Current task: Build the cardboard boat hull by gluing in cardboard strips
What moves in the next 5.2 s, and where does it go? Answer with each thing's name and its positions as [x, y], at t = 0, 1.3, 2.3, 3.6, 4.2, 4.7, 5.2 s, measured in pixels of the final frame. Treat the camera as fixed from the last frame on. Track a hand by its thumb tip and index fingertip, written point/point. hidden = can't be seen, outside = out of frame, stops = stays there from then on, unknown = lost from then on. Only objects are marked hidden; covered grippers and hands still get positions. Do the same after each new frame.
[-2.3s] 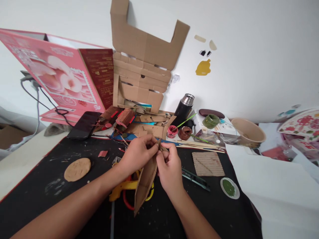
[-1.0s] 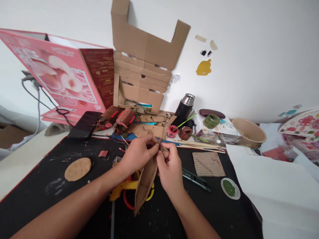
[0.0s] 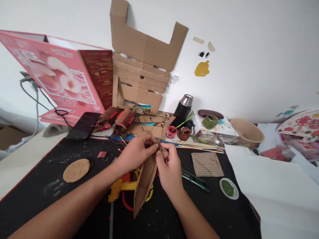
cardboard boat hull: [146, 179] [147, 180] [146, 175] [144, 166] [147, 169] stops
small cardboard strip: [163, 149] [160, 150] [160, 149] [159, 153] stops
left hand: [159, 145]/[157, 149] [161, 138]/[156, 142] [156, 134]/[152, 139] [149, 125]/[145, 130] [153, 128]/[149, 134] [149, 126]/[149, 127] [149, 126]/[148, 132]
right hand: [157, 151]/[159, 147] [155, 152]/[156, 149] [156, 147]/[153, 144] [163, 144]/[160, 154] [150, 153]/[150, 158] [150, 155]/[152, 162] [152, 156]/[153, 161]

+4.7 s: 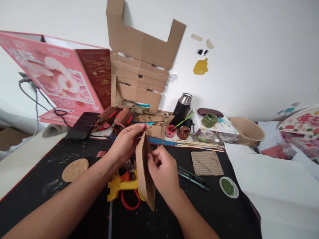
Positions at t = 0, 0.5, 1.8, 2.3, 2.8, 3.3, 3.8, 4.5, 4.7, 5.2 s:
cardboard boat hull: [145, 170] [145, 169] [163, 163] [147, 166] [148, 165] [147, 165] [146, 166] [145, 166] [144, 166] [128, 137]
small cardboard strip: [158, 151] [158, 151] hidden hidden hidden hidden hidden hidden hidden [147, 154]
left hand: [147, 125]/[148, 126] [147, 125]/[146, 131] [152, 139]/[155, 144] [151, 139]/[152, 147] [154, 140]/[157, 148] [155, 140]/[157, 148] [155, 140]/[157, 148] [155, 141]/[157, 148] [154, 141]/[156, 147] [125, 112]/[132, 112]
right hand: [149, 154]/[150, 161] [151, 155]/[152, 161] [154, 150]/[152, 152] [157, 145]/[155, 153] [162, 143]/[159, 155] [162, 144]/[158, 155] [161, 144]/[158, 156] [163, 145]/[158, 157] [163, 145]/[158, 158] [150, 150]/[145, 158]

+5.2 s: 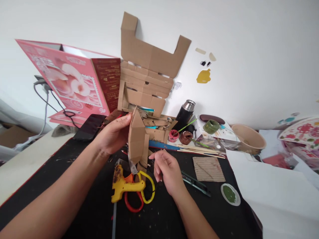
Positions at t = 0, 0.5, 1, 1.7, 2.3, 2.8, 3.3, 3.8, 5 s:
cardboard boat hull: [136, 139] [134, 133] [127, 131] [125, 129] [138, 138] [141, 143] [141, 145] stops
yellow hot glue gun: [120, 185] [119, 186] [125, 173] [170, 138] [182, 146] [178, 148] [173, 152] stops
small cardboard strip: [152, 157] [166, 174] [166, 174] [166, 174] [166, 174] hidden hidden hidden hidden
left hand: [134, 116]/[140, 117] [133, 113]/[139, 115] [126, 107]/[134, 113] [122, 108]/[129, 108] [141, 119]/[144, 122] [145, 122]/[149, 123] [149, 125]/[150, 129] [154, 130]/[154, 133] [155, 130]/[154, 134]
right hand: [155, 153]/[150, 161] [120, 195]/[126, 177] [131, 180]/[129, 171] [174, 145]/[167, 150] [175, 146]/[163, 145] [168, 148]/[158, 149] [163, 153]/[155, 158] [164, 152]/[156, 162] [163, 151]/[159, 165]

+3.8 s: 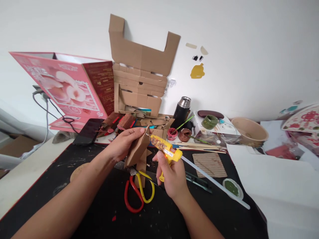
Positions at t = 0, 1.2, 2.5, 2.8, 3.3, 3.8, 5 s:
yellow hot glue gun: [167, 151] [166, 150] [166, 149] [165, 149] [164, 150] [163, 151] [160, 152]
right hand: [159, 151]/[153, 161] [158, 150]/[156, 165] [157, 150]/[156, 165] [157, 151]/[156, 166] [154, 151]/[156, 168] [153, 152]/[155, 166] [151, 154]/[150, 167]

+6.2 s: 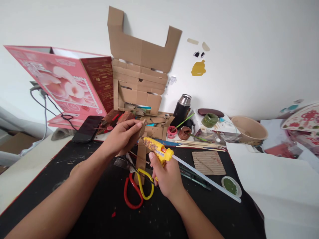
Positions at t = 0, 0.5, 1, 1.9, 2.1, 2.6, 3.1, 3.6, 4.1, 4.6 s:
cardboard boat hull: [132, 140] [132, 140] [132, 140] [134, 142] [135, 142] [135, 144] [135, 145] [136, 146] stops
yellow hot glue gun: [159, 150] [157, 150] [158, 150] [161, 149] [163, 148] [164, 147] stops
left hand: [145, 124]/[144, 128] [145, 123]/[144, 128] [145, 123]/[144, 129] [147, 125]/[147, 129] [147, 126]/[148, 130] [149, 127]/[149, 132] stops

